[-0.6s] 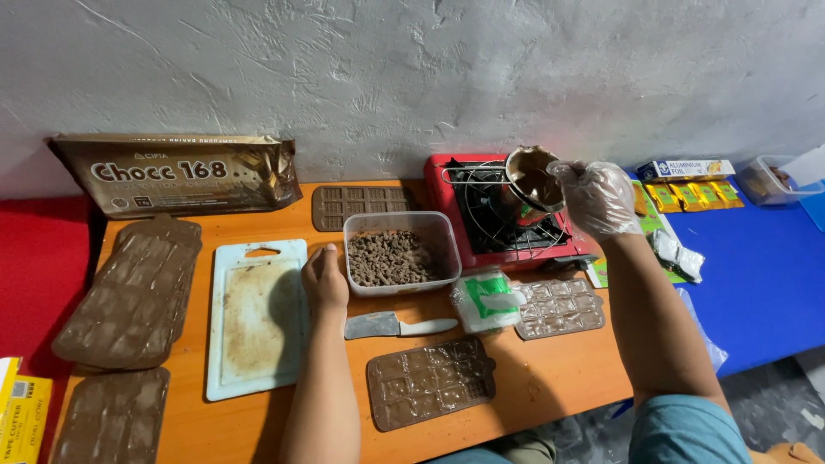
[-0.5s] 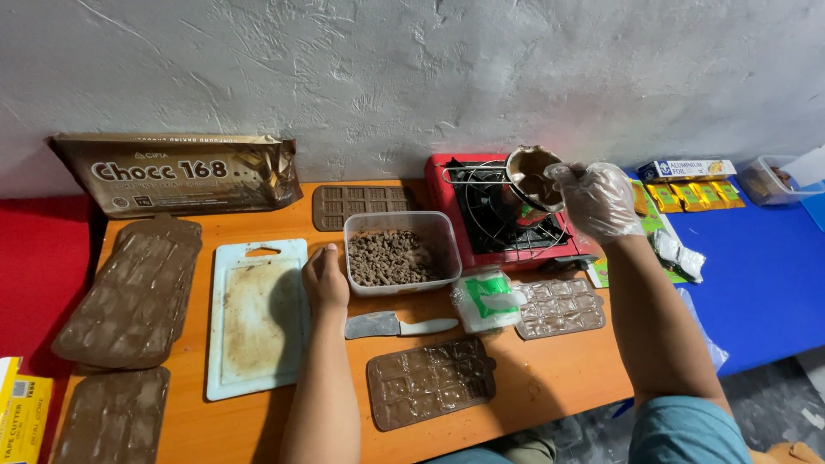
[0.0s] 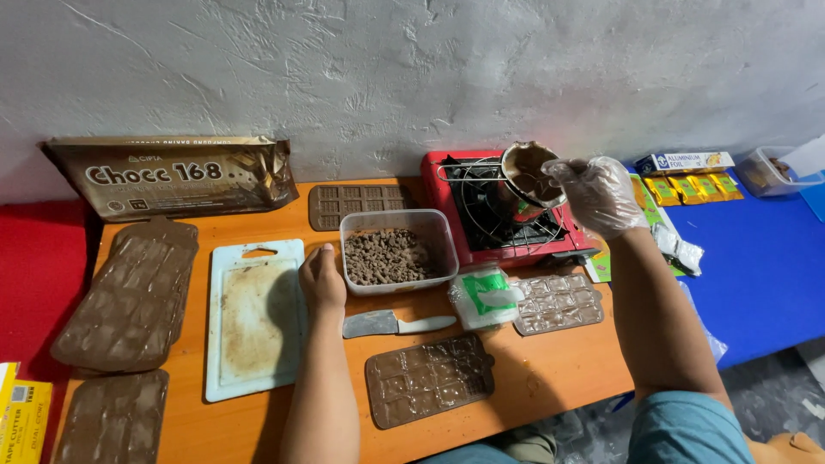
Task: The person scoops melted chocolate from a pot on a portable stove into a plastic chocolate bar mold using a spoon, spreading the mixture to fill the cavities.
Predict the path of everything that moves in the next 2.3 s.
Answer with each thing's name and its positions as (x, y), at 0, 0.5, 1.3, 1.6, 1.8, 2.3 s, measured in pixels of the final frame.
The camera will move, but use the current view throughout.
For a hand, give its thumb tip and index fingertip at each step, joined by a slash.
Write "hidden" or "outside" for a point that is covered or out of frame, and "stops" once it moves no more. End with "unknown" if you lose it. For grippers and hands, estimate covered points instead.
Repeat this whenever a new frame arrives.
right hand: (553, 166)/(550, 172) (552, 167)/(549, 168) (562, 164)/(562, 165) (558, 165)/(557, 172) (560, 165)/(553, 172) (575, 162)/(574, 166)

